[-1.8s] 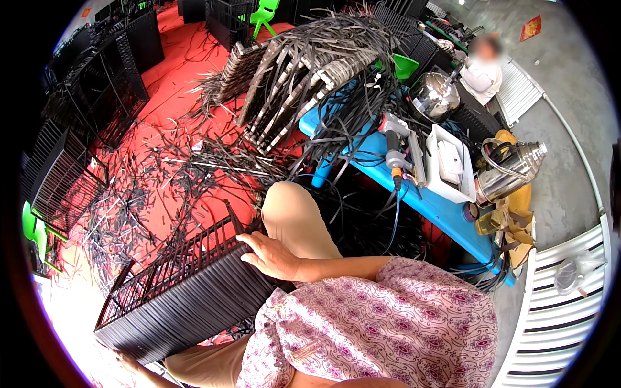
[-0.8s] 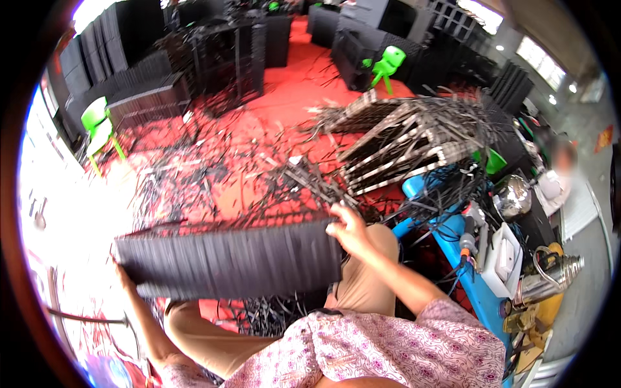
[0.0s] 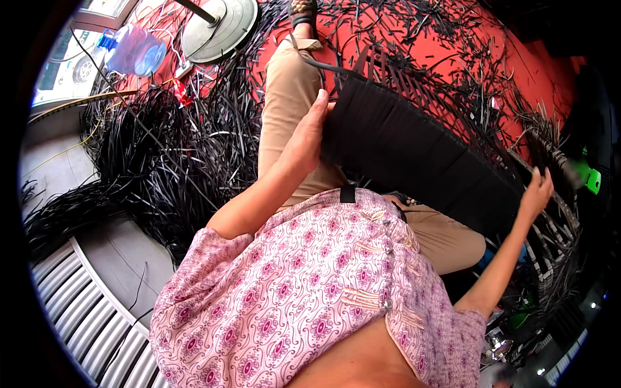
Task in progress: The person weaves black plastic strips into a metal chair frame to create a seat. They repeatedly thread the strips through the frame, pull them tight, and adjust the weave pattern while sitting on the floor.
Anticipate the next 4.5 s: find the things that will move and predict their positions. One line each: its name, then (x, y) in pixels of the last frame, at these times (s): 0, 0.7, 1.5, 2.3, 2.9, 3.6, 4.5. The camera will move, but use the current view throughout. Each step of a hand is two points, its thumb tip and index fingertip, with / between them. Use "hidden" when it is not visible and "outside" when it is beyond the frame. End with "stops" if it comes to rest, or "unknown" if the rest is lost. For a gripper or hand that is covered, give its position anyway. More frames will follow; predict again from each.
black woven metal chair frame: (422, 150) (410, 137) (424, 130) (446, 138) (452, 144) (447, 120) (419, 157)
left hand: (324, 92)/(353, 105) (324, 60)/(335, 62) (368, 51)/(372, 62) (328, 14)/(322, 16) (351, 68)/(351, 74) (325, 12)/(334, 2) (445, 121)/(450, 118)
right hand: (539, 168)/(548, 165) (339, 83)/(354, 71) (390, 115)/(394, 101) (354, 84)/(366, 89) (426, 75)/(454, 64) (510, 205)/(506, 211) (483, 234)/(488, 227)

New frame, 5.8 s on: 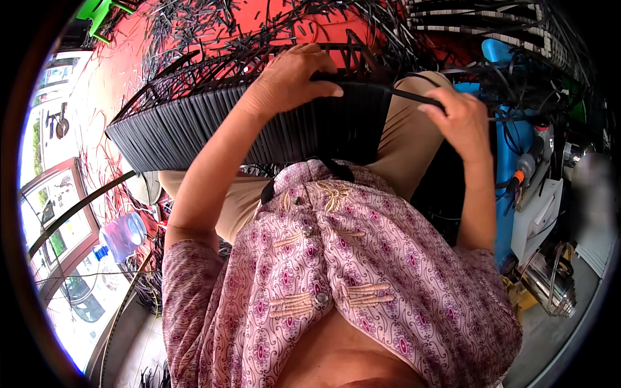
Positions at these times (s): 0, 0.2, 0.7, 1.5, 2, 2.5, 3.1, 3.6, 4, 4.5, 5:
black woven metal chair frame: (257, 112) (252, 113) (239, 115) (227, 116) (225, 118) (219, 121) (220, 115) (221, 118) (220, 119) (215, 121) (215, 122)
left hand: (340, 91)/(335, 71) (332, 91)/(333, 70) (335, 93)/(334, 75) (288, 95)/(296, 70) (288, 93)/(290, 71) (288, 97)/(287, 78) (262, 91)/(263, 69) (257, 94)/(256, 74) (255, 97)/(252, 79) (230, 98)/(228, 77) (229, 92)/(223, 79)
right hand: (431, 103)/(437, 95) (456, 103)/(458, 78) (352, 96)/(358, 76) (308, 97)/(317, 74) (309, 92)/(309, 72) (310, 95)/(306, 78) (277, 93)/(278, 70) (277, 94)/(280, 73) (276, 93)/(279, 76) (257, 98)/(257, 80) (251, 95)/(258, 78)

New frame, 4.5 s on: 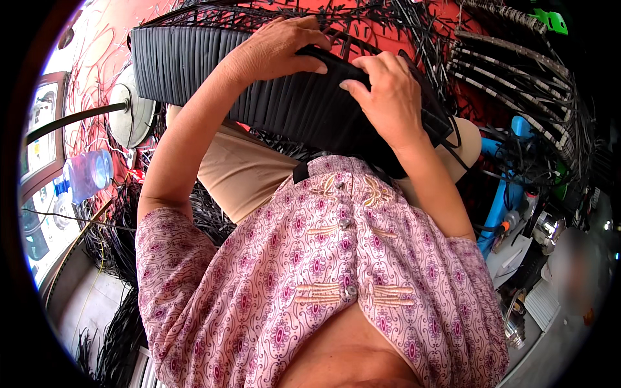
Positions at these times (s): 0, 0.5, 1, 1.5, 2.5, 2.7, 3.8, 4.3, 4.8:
black woven metal chair frame: (291, 82) (290, 84) (288, 81) (283, 78) (269, 73) (269, 72) (260, 74) (254, 69) (254, 73)
left hand: (319, 68)/(325, 46) (322, 61)/(325, 46) (298, 56)/(306, 33) (296, 58)/(300, 39) (276, 47)/(274, 29) (283, 25)/(271, 27) (265, 37)/(265, 30) (259, 13)/(269, 13) (260, 17)/(265, 14)
right hand: (351, 83)/(364, 68) (343, 77)/(360, 65) (321, 70)/(336, 52) (310, 63)/(326, 48) (288, 53)/(303, 36) (283, 52)/(298, 35) (279, 51)/(291, 33) (258, 43)/(276, 24) (254, 44)/(273, 23)

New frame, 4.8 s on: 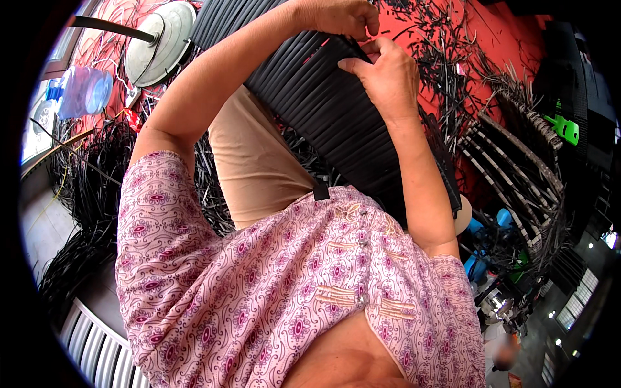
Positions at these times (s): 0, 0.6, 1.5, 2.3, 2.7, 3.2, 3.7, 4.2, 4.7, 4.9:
black woven metal chair frame: (328, 87) (329, 89) (403, 138) (416, 163) (418, 167) (419, 169) (411, 163) (409, 161) stops
left hand: (363, 40)/(366, 40) outside (297, 88)/(304, 92) (420, 126)/(424, 123) (424, 130)/(431, 127) (421, 142)/(431, 148) (398, 120)/(408, 116) (400, 121)/(412, 116) (392, 145)/(397, 142) (400, 129)/(407, 125)
right hand: (346, 63)/(371, 54) (362, 82)/(388, 59) (502, 149)/(499, 149) (438, 151)/(444, 144) (424, 155)/(437, 144) (423, 157)/(439, 150) (415, 144)/(424, 138) (409, 142)/(419, 137) (401, 149)/(413, 142) (402, 149)/(415, 137)

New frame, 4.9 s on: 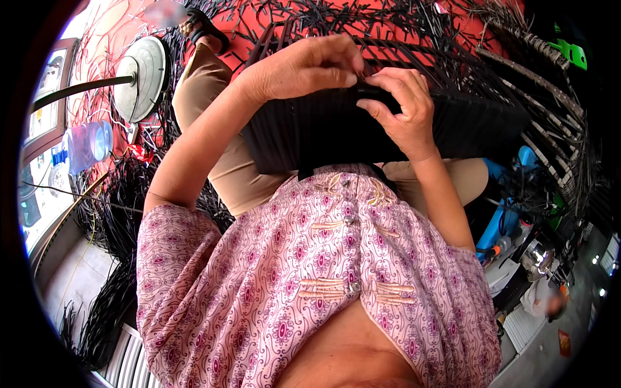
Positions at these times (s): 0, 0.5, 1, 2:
black woven metal chair frame: (374, 107) (386, 109) (396, 110) (421, 113)
left hand: (348, 79)/(354, 72) (332, 74)/(334, 66) (323, 84)/(326, 75) (322, 81)/(327, 72)
right hand: (364, 100)/(373, 82) (346, 87)/(350, 78) (337, 90)/(341, 86) (326, 99)/(338, 83)

